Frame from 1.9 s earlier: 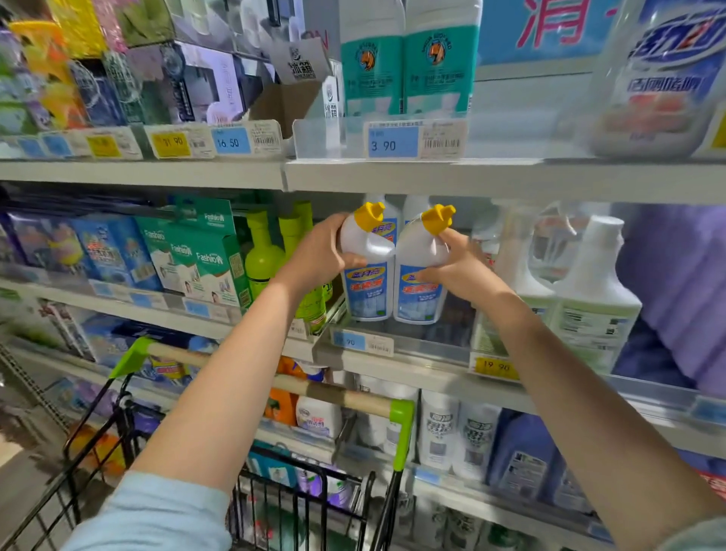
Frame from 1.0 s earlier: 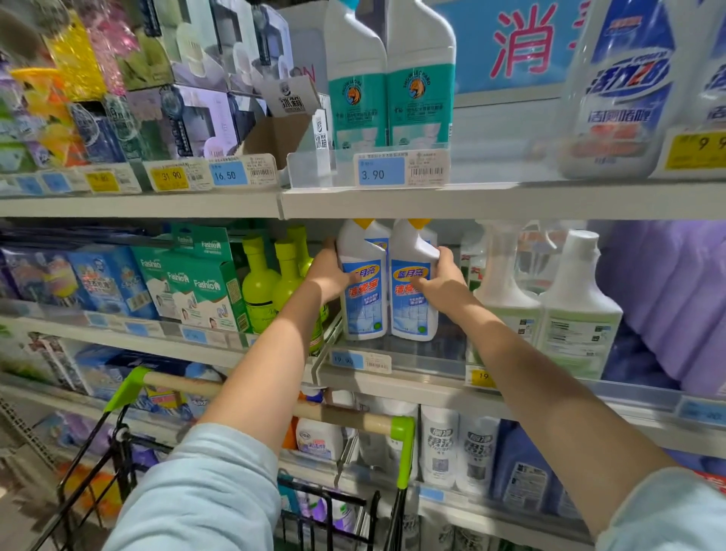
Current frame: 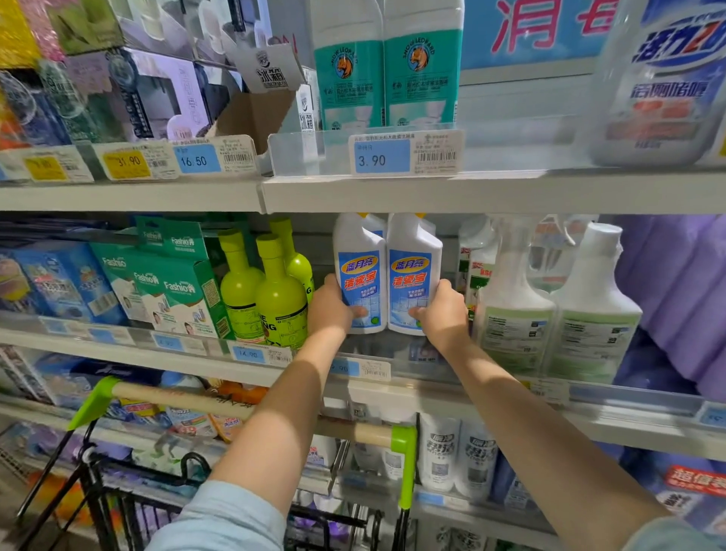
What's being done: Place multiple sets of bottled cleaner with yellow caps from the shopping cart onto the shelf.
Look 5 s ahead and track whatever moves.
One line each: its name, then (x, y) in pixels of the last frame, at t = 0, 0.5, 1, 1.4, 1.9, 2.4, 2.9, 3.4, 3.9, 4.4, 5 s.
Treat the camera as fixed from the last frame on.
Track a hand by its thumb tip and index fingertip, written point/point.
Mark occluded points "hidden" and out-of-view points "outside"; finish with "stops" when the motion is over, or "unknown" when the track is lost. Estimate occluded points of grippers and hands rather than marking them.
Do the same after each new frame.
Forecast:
white cleaner bottle with yellow cap: (413, 275) (409, 270) (410, 270) (390, 241) stops
left hand: (366, 306)/(347, 289) (367, 300)/(350, 282) (363, 303)/(350, 292) (354, 335)/(358, 329) outside outside unknown
right hand: (411, 309)/(430, 294) (414, 306)/(427, 291) (417, 309)/(428, 296) (394, 325)/(394, 330) outside outside outside outside outside outside outside

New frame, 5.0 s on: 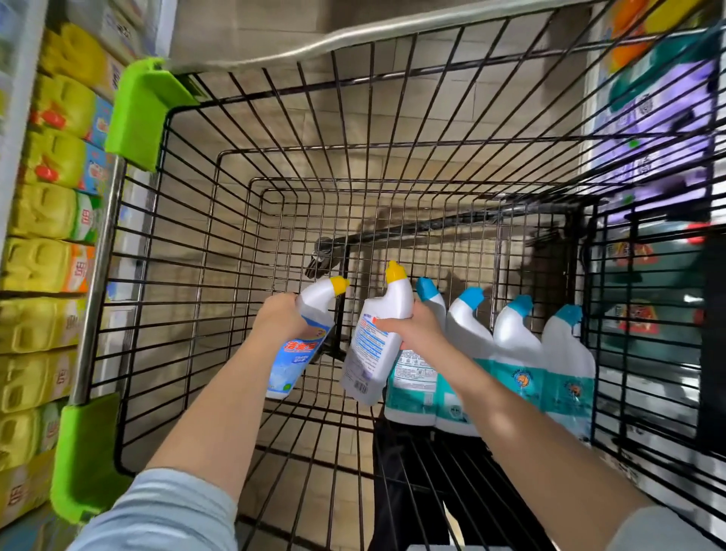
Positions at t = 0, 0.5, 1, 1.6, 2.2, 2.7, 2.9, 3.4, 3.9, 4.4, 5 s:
white cleaner bottle with yellow cap: (301, 339) (337, 307) (637, 377) hidden hidden hidden hidden hidden hidden hidden hidden
white cleaner bottle with yellow cap: (379, 337) (458, 323) outside hidden hidden hidden hidden hidden hidden hidden hidden
left hand: (321, 330)/(304, 320) (358, 307)/(325, 288) (638, 400)/(608, 302) unknown
right hand: (376, 326)/(389, 310) (449, 306)/(468, 292) outside unknown

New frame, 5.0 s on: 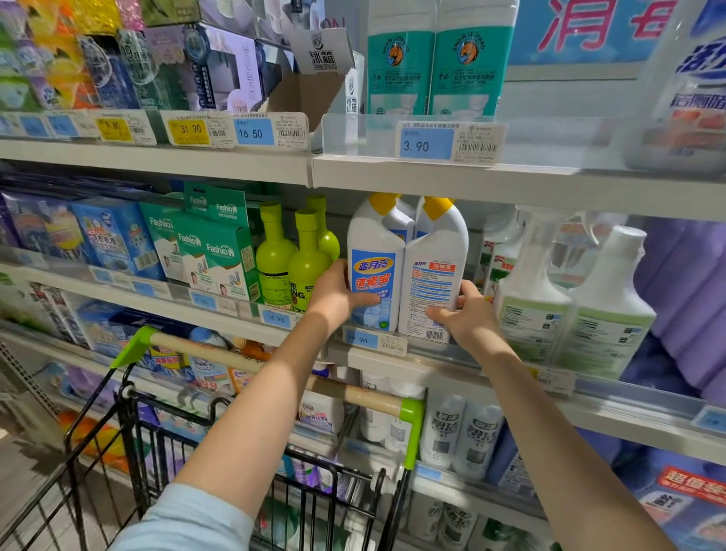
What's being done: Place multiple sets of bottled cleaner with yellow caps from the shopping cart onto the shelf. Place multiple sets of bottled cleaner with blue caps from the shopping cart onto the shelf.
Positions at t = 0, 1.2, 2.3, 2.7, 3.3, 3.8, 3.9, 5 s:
left hand: (380, 296)/(362, 271) (361, 309)/(350, 292) outside outside outside outside outside outside
right hand: (426, 310)/(438, 288) (433, 321)/(441, 307) outside outside outside outside outside outside

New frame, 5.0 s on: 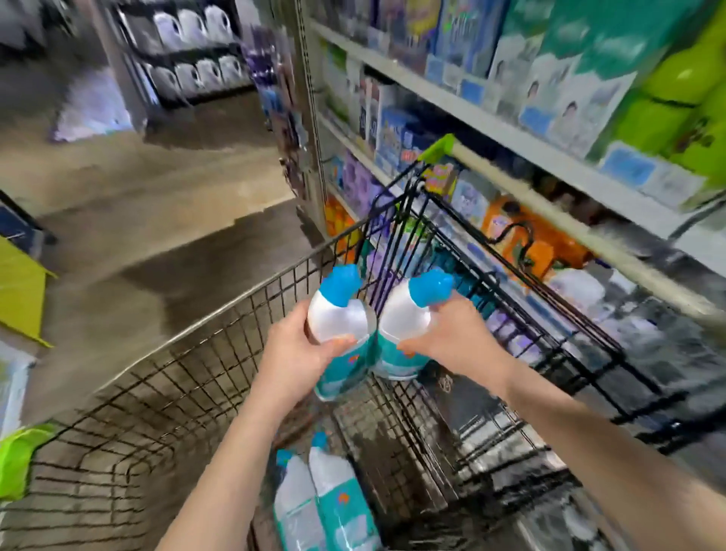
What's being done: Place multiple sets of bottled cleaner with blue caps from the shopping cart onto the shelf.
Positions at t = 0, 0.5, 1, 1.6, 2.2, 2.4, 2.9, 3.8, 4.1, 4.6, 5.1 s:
white and teal bottle with blue cap: (406, 327) (631, 177) hidden hidden hidden hidden hidden hidden hidden hidden hidden
white and teal bottle with blue cap: (341, 335) (501, 137) hidden hidden hidden hidden outside outside outside outside outside
left hand: (352, 339)/(333, 302) (494, 176)/(518, 38) unknown
right hand: (398, 343)/(405, 311) (607, 214)/outside unknown

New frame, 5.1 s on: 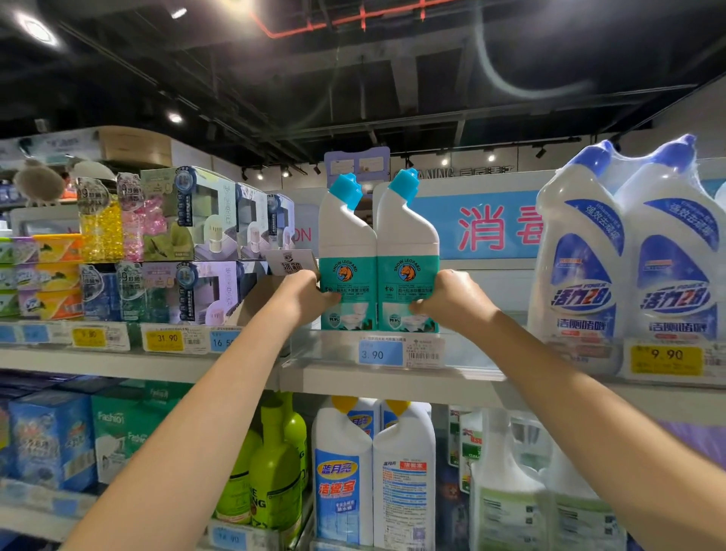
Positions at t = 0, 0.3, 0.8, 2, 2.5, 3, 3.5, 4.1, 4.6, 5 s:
white and teal bottle with blue cap: hidden hidden hidden hidden hidden hidden outside outside outside (301, 413)
white and teal bottle with blue cap: hidden hidden hidden hidden hidden hidden hidden outside outside (135, 418)
left hand: (334, 294)/(334, 285) (322, 307)/(322, 297) outside unknown
right hand: (414, 306)/(416, 289) (399, 308)/(407, 294) outside unknown

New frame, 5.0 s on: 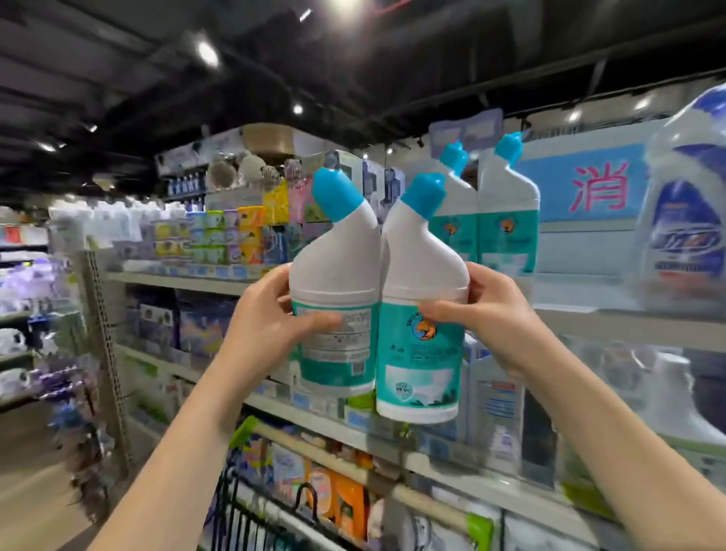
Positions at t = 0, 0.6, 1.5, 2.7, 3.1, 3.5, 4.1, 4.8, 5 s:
white and teal bottle with blue cap: (422, 304) (488, 152) (510, 209) stops
white and teal bottle with blue cap: (336, 290) (408, 158) (447, 213) (440, 218) (431, 211) (424, 192) (433, 178) (438, 204) (441, 211)
left hand: (341, 319)/(326, 268) (412, 180)/(398, 154) (448, 229)/(442, 209) (443, 242)/(434, 227) (438, 236)/(414, 223) (438, 219)/(403, 205) (435, 212)/(435, 178) (441, 215)/(427, 202) (443, 221)/(431, 210)
right hand: (417, 310)/(427, 285) (482, 165)/(496, 135) (503, 216)/(518, 193) (521, 195)/(538, 178) (436, 178)/(454, 170) (396, 183)/(455, 134) (416, 169)/(420, 125) (436, 193)/(445, 176) (443, 198)/(453, 188)

